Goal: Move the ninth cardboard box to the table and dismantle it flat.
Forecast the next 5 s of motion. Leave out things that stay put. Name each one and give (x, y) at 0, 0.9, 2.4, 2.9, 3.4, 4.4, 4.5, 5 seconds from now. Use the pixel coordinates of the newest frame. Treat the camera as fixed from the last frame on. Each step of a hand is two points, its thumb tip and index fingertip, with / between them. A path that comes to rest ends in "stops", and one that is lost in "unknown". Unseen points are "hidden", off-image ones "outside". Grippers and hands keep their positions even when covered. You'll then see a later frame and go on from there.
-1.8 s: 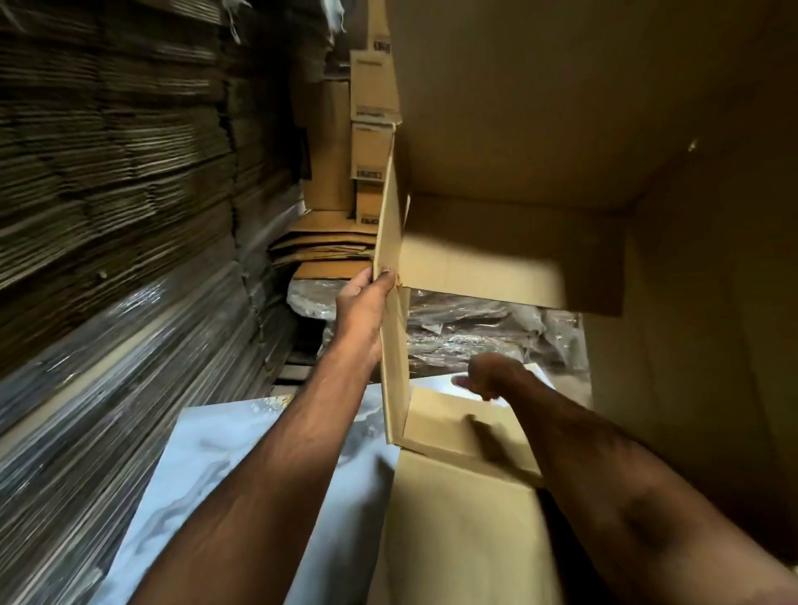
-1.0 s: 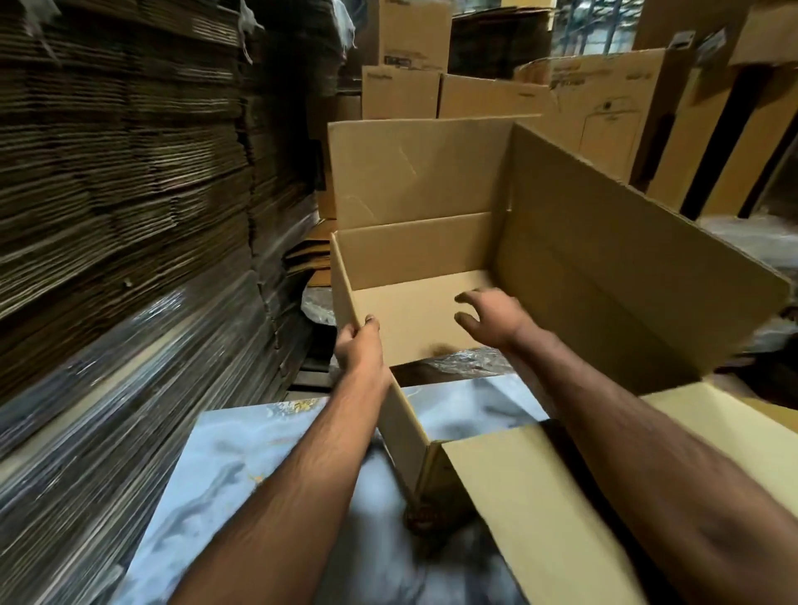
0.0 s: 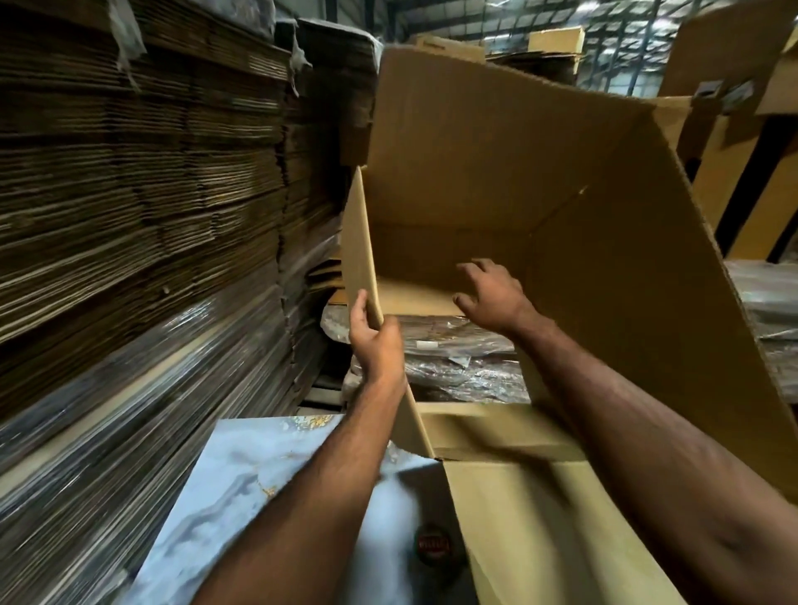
brown cardboard box with blue logo: (536, 287) (543, 311) hidden (424, 340) (445, 427) (582, 556) (584, 568) outside
left hand: (396, 322)/(363, 294) (419, 349)/(407, 324) unknown
right hand: (454, 296)/(458, 263) (489, 364)/(500, 340) unknown

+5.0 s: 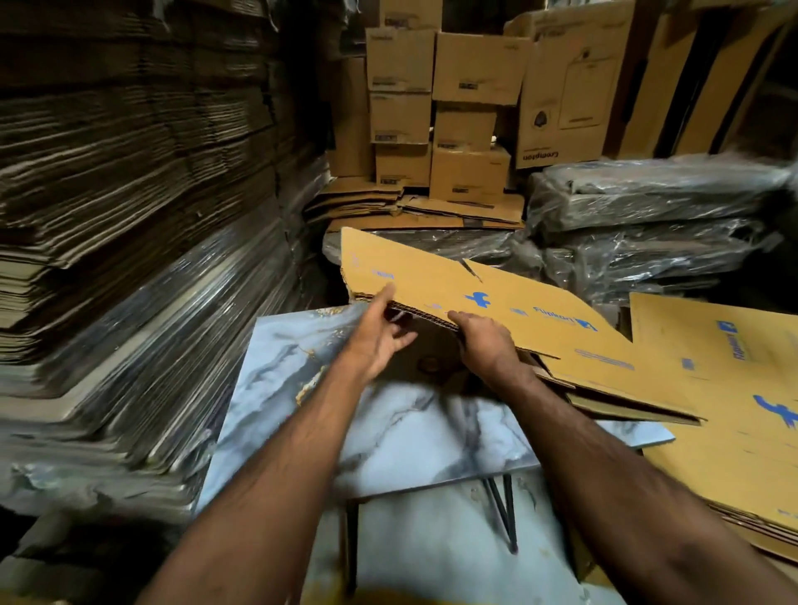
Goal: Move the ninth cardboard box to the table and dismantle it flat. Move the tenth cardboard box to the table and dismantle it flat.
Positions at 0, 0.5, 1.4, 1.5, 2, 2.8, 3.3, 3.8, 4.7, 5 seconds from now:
brown cardboard box with blue logo: (505, 312) (458, 307) (441, 307) (447, 308) (519, 281) outside outside outside outside outside
left hand: (399, 283)/(407, 292) (314, 324)/(325, 319) (406, 317)/(412, 320) (396, 303)/(405, 309) (472, 290)/(474, 281) (762, 175)/(762, 171) (744, 331)/(759, 330) (721, 354)/(717, 356) (741, 420)/(736, 417) (674, 383)/(681, 377)
right hand: (468, 337)/(449, 312) (454, 339)/(432, 322) (511, 360)/(494, 358) (521, 364)/(507, 363) (593, 326)/(569, 300) outside outside outside outside (730, 413)/(709, 389)

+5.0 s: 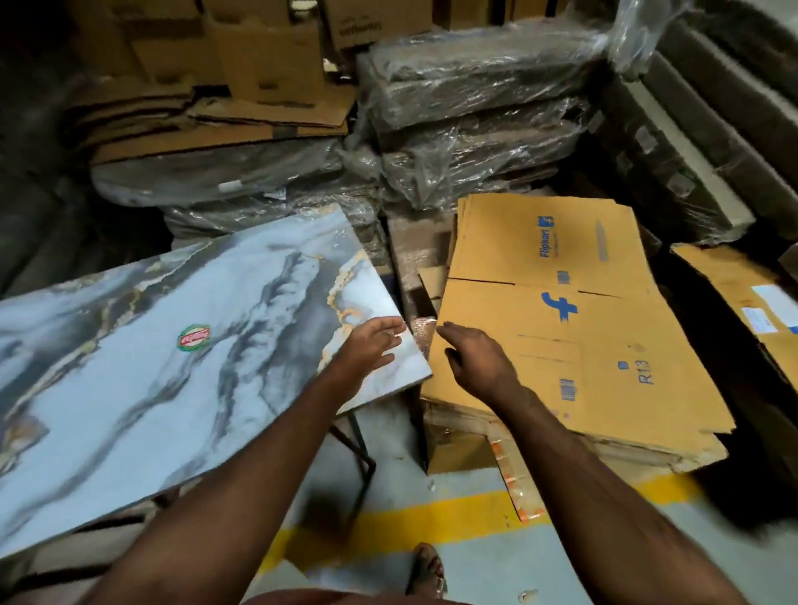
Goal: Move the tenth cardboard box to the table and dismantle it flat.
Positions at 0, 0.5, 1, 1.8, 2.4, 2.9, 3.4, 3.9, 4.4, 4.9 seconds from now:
brown cardboard box with blue logo: hidden outside outside hidden outside hidden outside outside (181, 339) (196, 312)
left hand: (394, 334)/(405, 324) outside unknown
right hand: (451, 353)/(438, 329) outside outside outside outside unknown

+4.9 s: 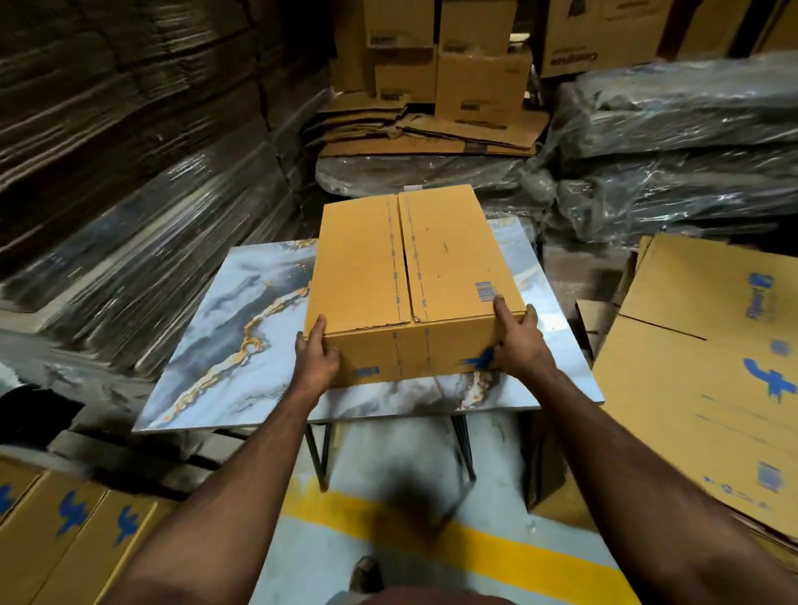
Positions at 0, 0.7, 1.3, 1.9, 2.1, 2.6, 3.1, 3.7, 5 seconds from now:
brown cardboard box with blue logo: (409, 281) (381, 259) (400, 254) (372, 184) (340, 182) (308, 212) (341, 261) (329, 254) (357, 239)
left hand: (332, 349)/(320, 316) (433, 332)/(425, 281) (420, 324)/(417, 272) (340, 199)/(334, 182) (317, 206)/(324, 199) (314, 268)/(336, 267) (356, 345)/(377, 350) (337, 270)/(329, 279) (318, 208)/(307, 214)
right hand: (502, 348)/(499, 298) (534, 349)/(516, 361) (529, 314)/(491, 331) (431, 150)/(434, 137) (357, 166)/(402, 119) (332, 231)/(341, 191) (357, 300)/(357, 301) (370, 270)/(369, 288) (347, 235)/(358, 246)

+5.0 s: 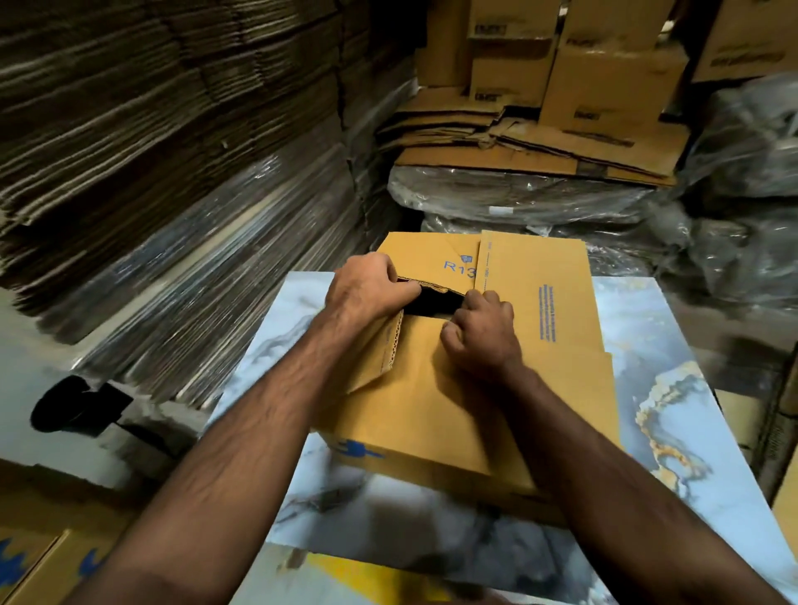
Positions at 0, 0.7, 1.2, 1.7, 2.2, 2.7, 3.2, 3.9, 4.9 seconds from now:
brown cardboard box with blue logo: (474, 355) (459, 384) (449, 379) (437, 391) (439, 369) (459, 366) (517, 369) (517, 342) (504, 319)
left hand: (412, 286)/(395, 288) (410, 272)/(387, 273) (350, 327)/(362, 353) (381, 426)/(352, 362) (378, 437)/(353, 370) (443, 416)/(414, 337) (515, 368)/(490, 311) (531, 366)/(511, 356) (509, 296)/(484, 282)
right hand: (447, 322)/(455, 329) (407, 364)/(447, 369) (387, 470)/(429, 485) (398, 537)/(432, 554) (383, 380)/(422, 343) (474, 317)/(518, 259) (595, 370)/(618, 348) (512, 323)/(503, 289) (504, 249)/(511, 219)

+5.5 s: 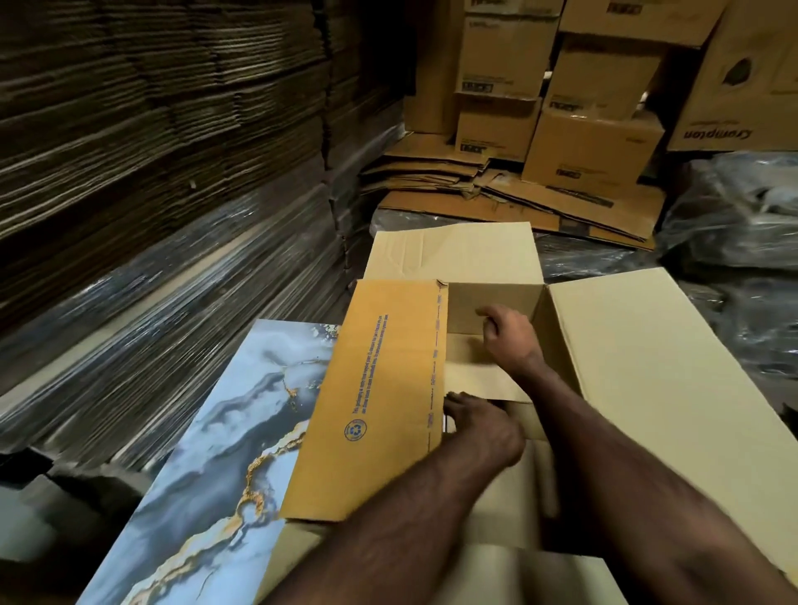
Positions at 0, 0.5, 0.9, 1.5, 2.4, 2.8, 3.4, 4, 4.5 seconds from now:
brown cardboard box with blue logo: (480, 393) (428, 418) (427, 415) (452, 419) (548, 358) (555, 326) (587, 301) (497, 351) (458, 358)
left hand: (482, 441)/(470, 410) (332, 329)/(305, 316) (338, 398)/(311, 385) (334, 396)/(332, 377) (384, 333)/(378, 270) (355, 314)/(351, 242) (359, 303)/(360, 232) (324, 304)/(289, 282) (333, 317)/(282, 295)
right hand: (491, 322)/(480, 311) (446, 328)/(434, 318) (426, 363)/(417, 355) (440, 450)/(436, 422) (448, 402)/(482, 367) (443, 363)/(473, 328) (516, 328)/(543, 298) (402, 277)/(392, 260) (412, 221)/(377, 218)

